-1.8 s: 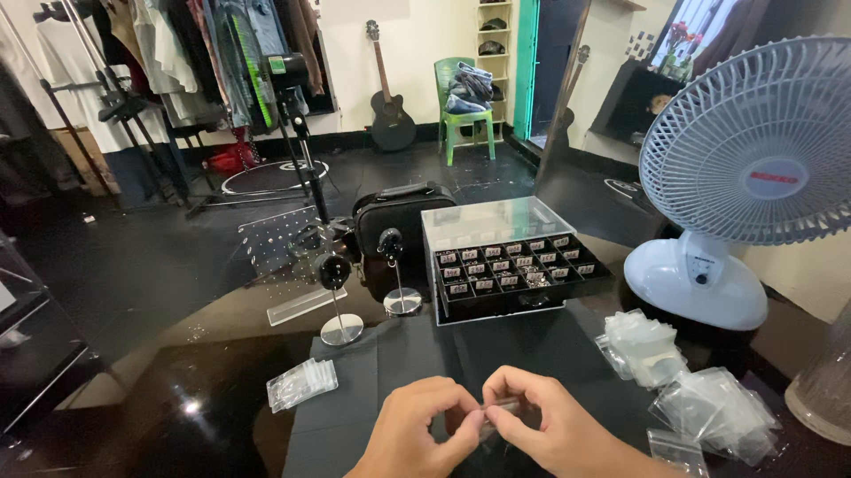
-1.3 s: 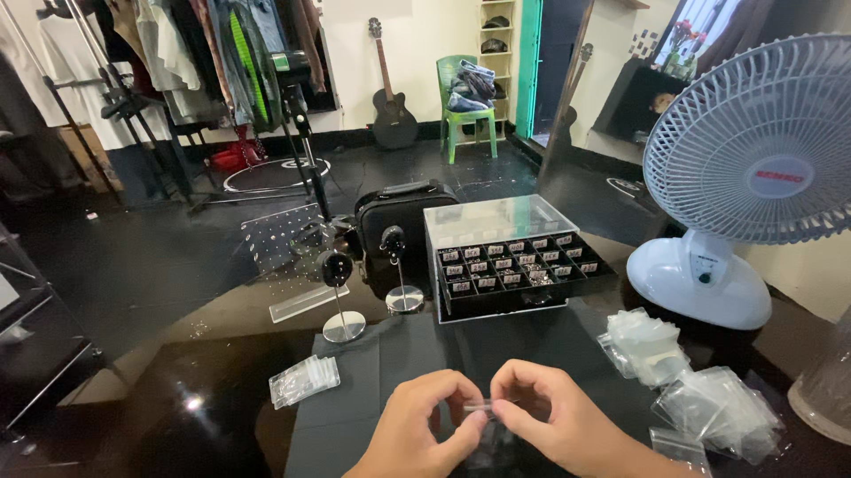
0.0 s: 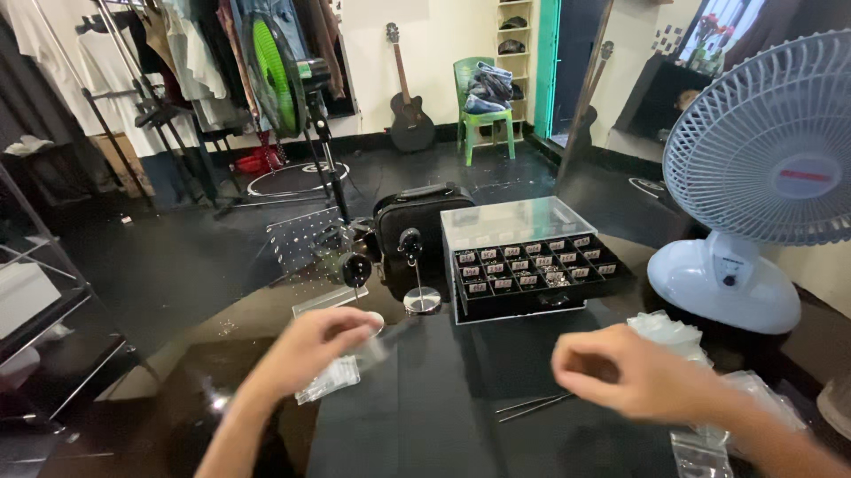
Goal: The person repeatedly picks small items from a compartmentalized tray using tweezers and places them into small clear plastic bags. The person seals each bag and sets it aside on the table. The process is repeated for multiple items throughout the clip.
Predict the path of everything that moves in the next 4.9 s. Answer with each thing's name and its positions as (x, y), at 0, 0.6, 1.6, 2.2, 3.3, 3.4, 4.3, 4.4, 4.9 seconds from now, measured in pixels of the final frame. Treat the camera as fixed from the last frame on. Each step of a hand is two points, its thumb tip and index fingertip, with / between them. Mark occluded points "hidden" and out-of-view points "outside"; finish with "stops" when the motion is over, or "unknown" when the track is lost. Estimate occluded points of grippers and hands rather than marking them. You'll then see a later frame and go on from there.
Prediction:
metal tweezers: (535, 405) (535, 405) (535, 405) (535, 405) (535, 405) (535, 405) (540, 338) (572, 285) (577, 264)
small clear zip bag: hidden hidden (507, 415) (513, 423) (511, 413) (507, 408) (467, 362) (469, 362) (480, 372)
left hand: (371, 333)/(383, 326) (334, 330)/(335, 340) (513, 393)/(508, 379) (499, 389)/(521, 396) (527, 431)/(519, 404) (534, 438)/(521, 379) (492, 377)/(479, 341) (492, 374)/(482, 338) (503, 389)/(494, 355)
right hand: (557, 381)/(576, 393) (670, 356)/(677, 336) (523, 382)/(520, 397) (519, 395)/(514, 411) (518, 406)/(521, 414) (515, 402)/(522, 406) (565, 355)/(565, 353) (595, 305)/(591, 302) (595, 272)/(592, 270)

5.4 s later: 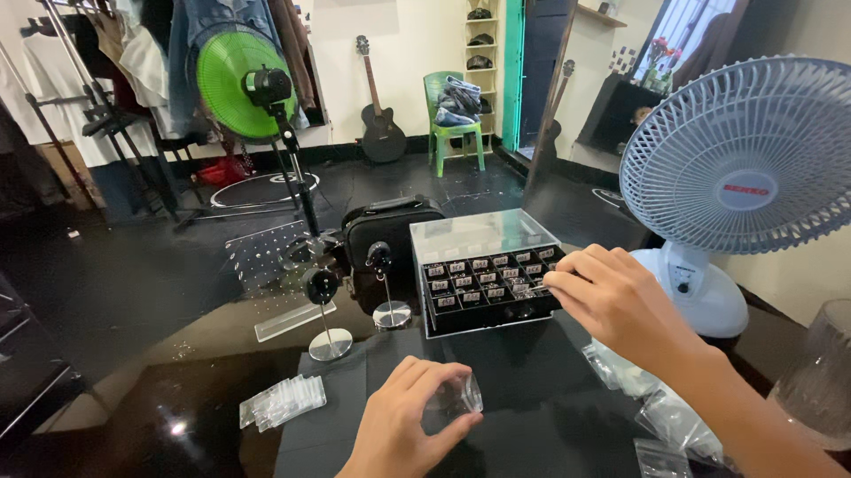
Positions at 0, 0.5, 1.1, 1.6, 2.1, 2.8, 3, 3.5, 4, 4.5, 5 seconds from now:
metal tweezers: (539, 285) (549, 279) (496, 363) (488, 417) (495, 417) (508, 417) stops
small clear zip bag: (453, 397) (448, 390) (451, 390) (436, 394) (470, 432) (485, 431) (487, 426) (487, 422) (487, 410) (296, 365) (268, 397)
left hand: (478, 415)/(469, 377) (468, 407)/(458, 368) (482, 410)/(461, 370) (451, 375)/(427, 395) (508, 444)/(465, 433) (481, 418)/(479, 418) (477, 409)/(475, 413) (477, 407)/(474, 413) (470, 393)/(468, 399) (301, 344)/(324, 354) (274, 373)/(284, 375)
right hand: (555, 290)/(553, 288) (573, 279)/(568, 281) (517, 359)/(514, 361) (510, 411)/(507, 410) (485, 409)/(484, 413) (494, 414)/(493, 420) (494, 405)/(494, 412) (496, 401)/(497, 410) (500, 390)/(507, 403) (610, 293)/(605, 316) (618, 326)/(624, 335)

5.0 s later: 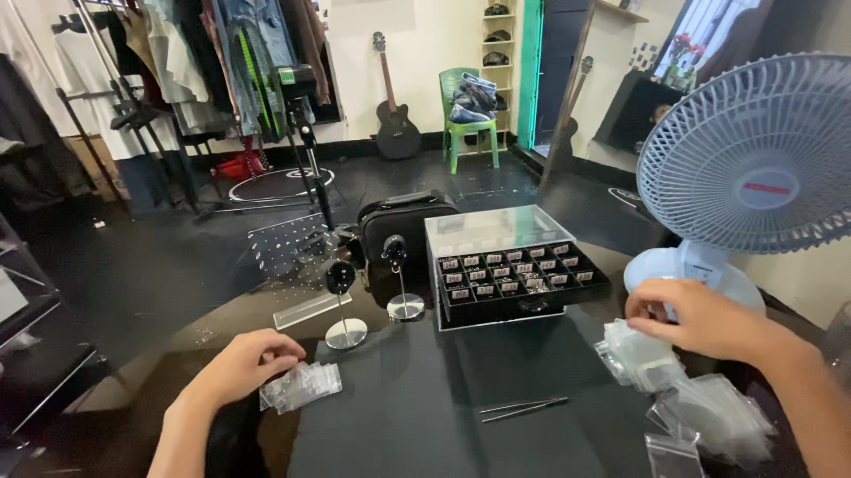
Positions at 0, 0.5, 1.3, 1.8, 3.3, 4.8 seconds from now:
metal tweezers: (524, 409) (524, 409) hidden hidden hidden (550, 279)
small clear zip bag: hidden (641, 344) (505, 424) (499, 425) (487, 408) (461, 384)
left hand: (293, 359)/(302, 362) (410, 375)/(411, 378) (503, 404)/(508, 398) (508, 398)/(515, 381) (500, 419)/(494, 391) (484, 400)/(472, 363)
right hand: (632, 323)/(638, 332) (640, 333)/(639, 341) (508, 384)/(515, 395) (506, 385)/(505, 401) (501, 402)/(505, 400) (574, 278)/(570, 277)

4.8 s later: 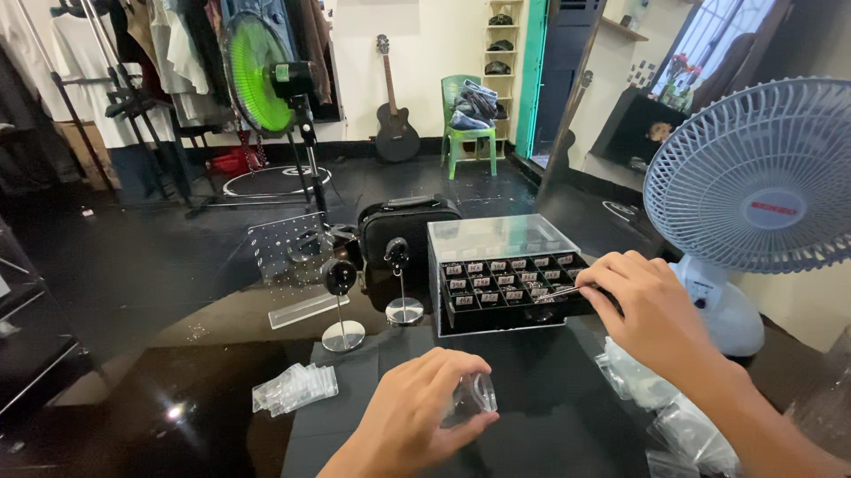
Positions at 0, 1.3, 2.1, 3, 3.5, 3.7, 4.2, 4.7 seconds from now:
metal tweezers: (564, 292) (571, 284) (530, 345) (528, 393) (527, 417) stops
small clear zip bag: (471, 397) (465, 383) (464, 378) (500, 447) (509, 434) stops
left hand: (495, 415)/(483, 375) (492, 401)/(474, 358) (497, 390)/(465, 347) (520, 430)/(492, 406) (507, 408)/(497, 418) (505, 409)/(497, 417) (504, 409)/(500, 416) (500, 400)/(494, 410)
right hand: (586, 292)/(582, 291) (599, 284)/(597, 288) (551, 348)/(548, 348) (503, 407)/(502, 415) (512, 408)/(514, 413) (511, 407)/(513, 416) (511, 402)/(513, 414) (514, 394)/(522, 408)

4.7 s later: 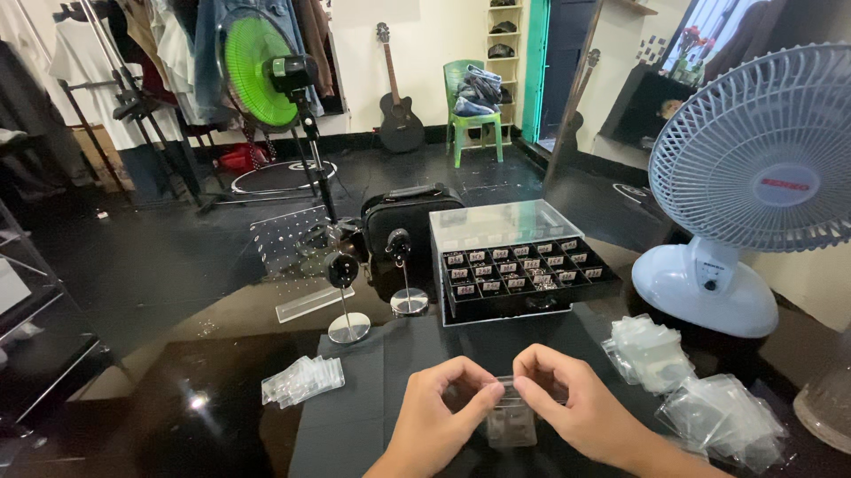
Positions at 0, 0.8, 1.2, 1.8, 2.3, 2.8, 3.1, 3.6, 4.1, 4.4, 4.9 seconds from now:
small clear zip bag: (511, 413) (470, 380) (307, 358) hidden hidden hidden hidden hidden hidden hidden hidden
small clear zip bag: hidden hidden hidden hidden hidden (655, 338) (597, 398) (507, 386) (498, 405) (493, 416) (492, 382)
left hand: (500, 387)/(495, 396) (464, 351)/(467, 356) (316, 339)/(325, 338) (349, 334)/(348, 337) (484, 432)/(461, 428) (484, 436)/(463, 429) (494, 403)/(476, 399) (505, 372)/(509, 369) (493, 392)/(509, 401) (472, 393)/(496, 387) (512, 393)/(503, 353)
right hand: (515, 381)/(523, 394) (527, 372)/(518, 375) (525, 379)/(524, 388) (645, 283)/(653, 293) (662, 341)/(675, 340) (666, 327)/(673, 326) (608, 368)/(617, 364) (509, 371)/(511, 380) (505, 385)/(515, 393) (501, 394)/(496, 388) (510, 374)/(518, 380)

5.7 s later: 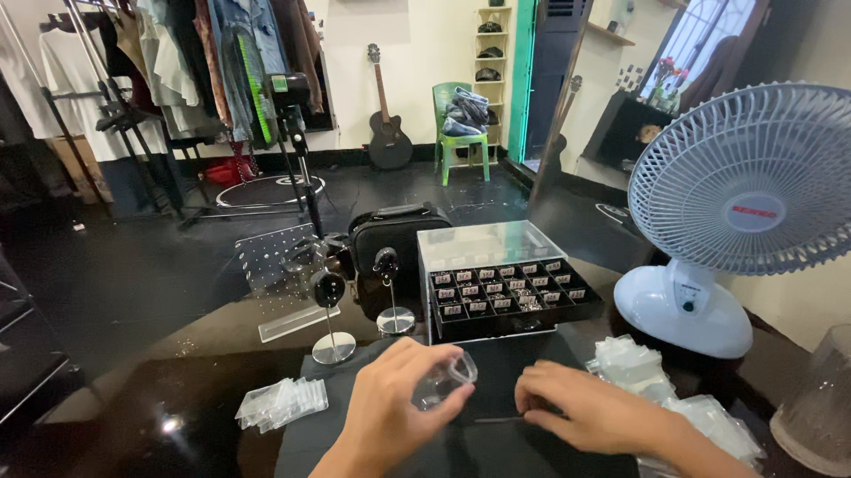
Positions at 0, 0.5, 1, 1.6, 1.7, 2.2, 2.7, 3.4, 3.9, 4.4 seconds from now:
metal tweezers: (505, 420) (556, 291) (557, 296) (560, 291) (560, 291) (561, 291) (556, 294) (556, 295) (556, 288) (524, 344)
small clear zip bag: (445, 380) (448, 384) (456, 394) (456, 393) (457, 393) (459, 396) (461, 395) (462, 397) (458, 385) (466, 387)
left hand: (468, 386)/(460, 355) (470, 390)/(462, 364) (475, 404)/(470, 377) (476, 404)/(472, 374) (476, 405)/(472, 376) (478, 407)/(473, 376) (482, 410)/(475, 376) (482, 411)/(476, 378) (480, 399)/(471, 372) (494, 400)/(481, 373)
right hand: (526, 416)/(530, 418) (590, 292)/(577, 296) (579, 294)/(574, 293) (587, 288)/(586, 297) (586, 289)/(586, 300) (588, 290)/(586, 297) (577, 294)/(572, 293) (574, 294)/(572, 296) (583, 283)/(581, 290) (547, 333)/(546, 343)

